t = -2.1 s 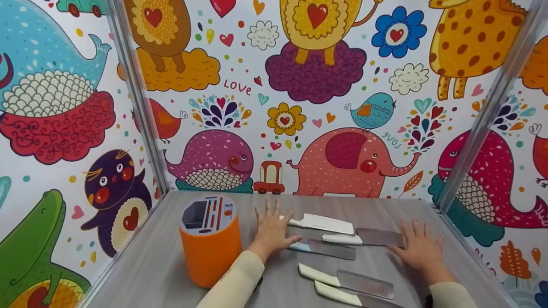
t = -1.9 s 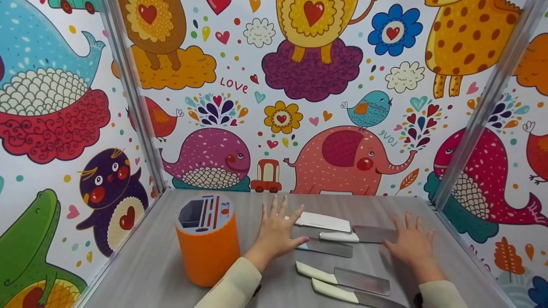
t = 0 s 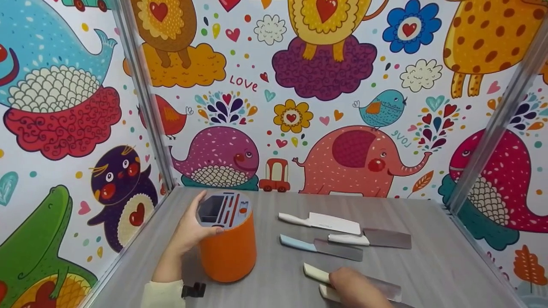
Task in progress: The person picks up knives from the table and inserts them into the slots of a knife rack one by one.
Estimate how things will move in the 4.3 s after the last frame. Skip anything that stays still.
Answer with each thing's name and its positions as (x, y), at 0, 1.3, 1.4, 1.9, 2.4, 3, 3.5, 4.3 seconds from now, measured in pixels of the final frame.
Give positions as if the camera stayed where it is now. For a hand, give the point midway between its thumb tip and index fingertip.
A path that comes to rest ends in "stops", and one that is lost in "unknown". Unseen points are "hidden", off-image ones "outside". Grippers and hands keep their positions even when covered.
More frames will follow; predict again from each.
orange cylindrical knife rack: (227, 237) (241, 234) stops
cream-handled knife: (355, 299) (345, 269) (345, 261) (335, 260) (317, 272) (312, 277) (303, 271) (249, 189)
left hand: (214, 213) (228, 222) (229, 222) (203, 205) (297, 256) (319, 273) (309, 265) (252, 187)
right hand: (339, 298) (337, 260) (342, 251) (336, 249) (319, 262) (314, 266) unknown

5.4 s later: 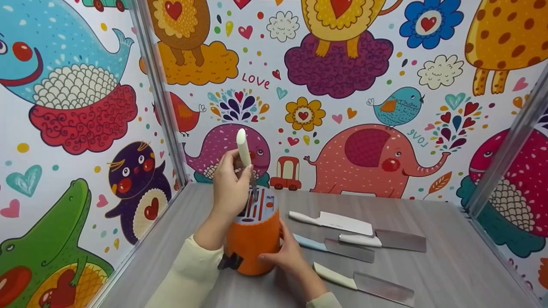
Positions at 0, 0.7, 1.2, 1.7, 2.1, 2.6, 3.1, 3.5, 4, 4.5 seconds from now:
cream-handled knife: (248, 170) (257, 186) (258, 193) stops
cream-handled knife: (357, 283) (357, 283) (357, 283) (357, 283) (357, 283) (357, 283) (353, 280) (353, 280) (337, 251) (331, 244)
left hand: (248, 162) (257, 183) (232, 193) (236, 219) (239, 222) (238, 221) (239, 223) (240, 223) (239, 224) (235, 219)
right hand: (267, 237) (267, 237) (268, 236) (269, 236) (280, 236) (329, 268) (338, 281) (337, 281) (330, 246) (333, 231)

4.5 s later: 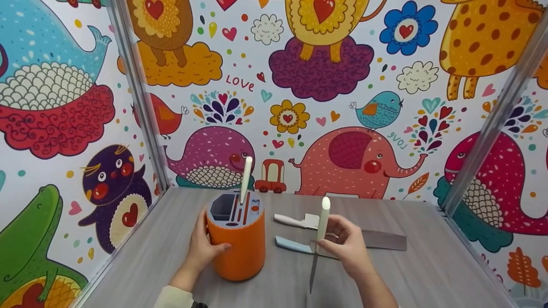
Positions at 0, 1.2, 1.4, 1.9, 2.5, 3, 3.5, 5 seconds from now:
cream-handled knife: (319, 247) (280, 268) (277, 270) (271, 260) (248, 216) (240, 181) (231, 156) (232, 176)
left hand: (219, 223) (280, 247) (282, 251) (277, 242) (248, 195) (237, 157) (226, 133) (234, 152)
right hand: (318, 233) (277, 257) (277, 260) (285, 242) (267, 245) (256, 242) stops

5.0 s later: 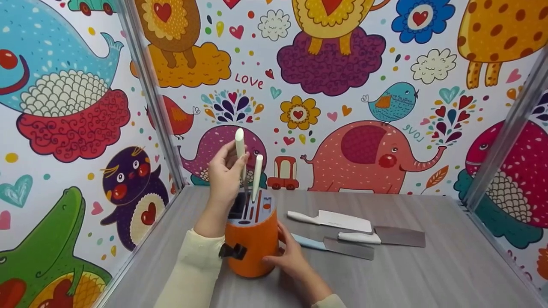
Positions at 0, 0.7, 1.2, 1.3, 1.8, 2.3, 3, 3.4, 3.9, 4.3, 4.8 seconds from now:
cream-handled knife: (243, 175) (247, 186) (248, 187) (248, 188) (245, 198) stops
light-blue-handled knife: (328, 246) (328, 246) (328, 246) (328, 246) (328, 246) (328, 246) (328, 246) (328, 246) (322, 246) (323, 250) (316, 255)
left hand: (244, 151) (249, 173) (250, 176) (249, 176) (225, 200) (230, 222) (238, 225) stops
right hand: (268, 240) (269, 241) (269, 240) (269, 240) (269, 240) (270, 241) (286, 234) (309, 239) (309, 251) (313, 257) (308, 256)

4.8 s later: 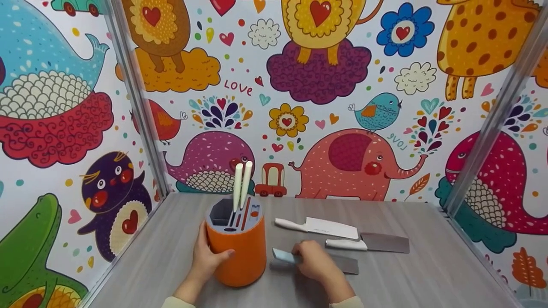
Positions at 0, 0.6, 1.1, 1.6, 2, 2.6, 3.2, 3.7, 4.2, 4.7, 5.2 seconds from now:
light-blue-handled knife: (311, 261) (312, 250) (312, 240) (309, 242) (305, 242) (294, 239) (285, 234) (270, 207) (239, 181) (225, 173) (218, 172)
left hand: (223, 233) (223, 232) (224, 233) (221, 220) (290, 213) (302, 218) (293, 213) (277, 178) (243, 148) (225, 138) (217, 141)
right hand: (296, 263) (303, 237) (313, 229) (305, 231) (299, 230) (292, 231) (300, 227) (290, 236) (260, 248) (257, 251) (256, 250)

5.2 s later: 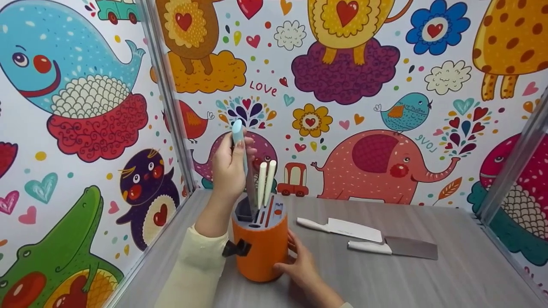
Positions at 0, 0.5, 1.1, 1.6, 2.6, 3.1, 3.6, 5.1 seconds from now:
light-blue-handled knife: (247, 169) (248, 172) (247, 171) (255, 188) (255, 203) (256, 212) stops
left hand: (244, 140) (244, 141) (245, 142) (257, 165) (260, 188) (241, 198) (241, 223) (249, 229)
right hand: (278, 248) (278, 249) (278, 248) (279, 248) (279, 248) (279, 248) (278, 247) (363, 245)

